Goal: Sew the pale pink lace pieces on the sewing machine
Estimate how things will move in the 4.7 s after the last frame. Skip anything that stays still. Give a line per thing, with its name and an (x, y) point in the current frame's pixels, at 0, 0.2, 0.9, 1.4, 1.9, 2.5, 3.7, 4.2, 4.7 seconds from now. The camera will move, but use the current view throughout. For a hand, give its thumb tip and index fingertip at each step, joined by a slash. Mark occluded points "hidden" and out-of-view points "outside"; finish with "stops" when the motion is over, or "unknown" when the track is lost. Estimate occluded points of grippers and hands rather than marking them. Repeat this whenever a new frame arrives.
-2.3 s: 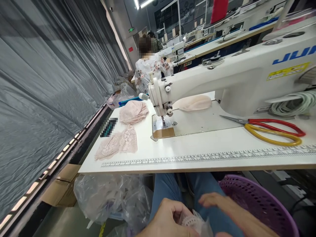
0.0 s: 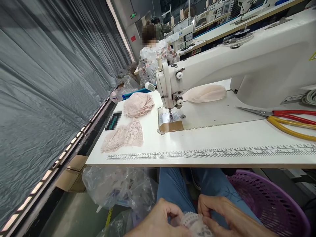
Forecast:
left hand: outside/(181, 225) outside/(184, 235) outside outside/(189, 234) outside/(185, 227) outside outside/(183, 234) stops

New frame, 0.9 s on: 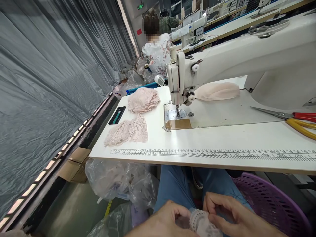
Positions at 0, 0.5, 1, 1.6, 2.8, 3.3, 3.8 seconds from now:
pale pink lace piece with scalloped edge: (203, 224) (199, 223) (205, 227) (198, 223) (196, 222) (194, 221) (199, 225)
left hand: outside outside/(192, 233) outside/(188, 225) outside outside/(185, 231) stops
right hand: (202, 213)/(216, 221) (201, 216)/(213, 224) (207, 205)/(203, 226) (201, 228)/(213, 233) unknown

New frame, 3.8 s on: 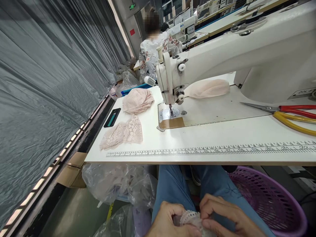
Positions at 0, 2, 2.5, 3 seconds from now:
pale pink lace piece with scalloped edge: (195, 223) (191, 221) (188, 200) (162, 136)
left hand: outside/(183, 230) outside/(180, 234) (202, 223)/(181, 209) (178, 131)/(159, 127)

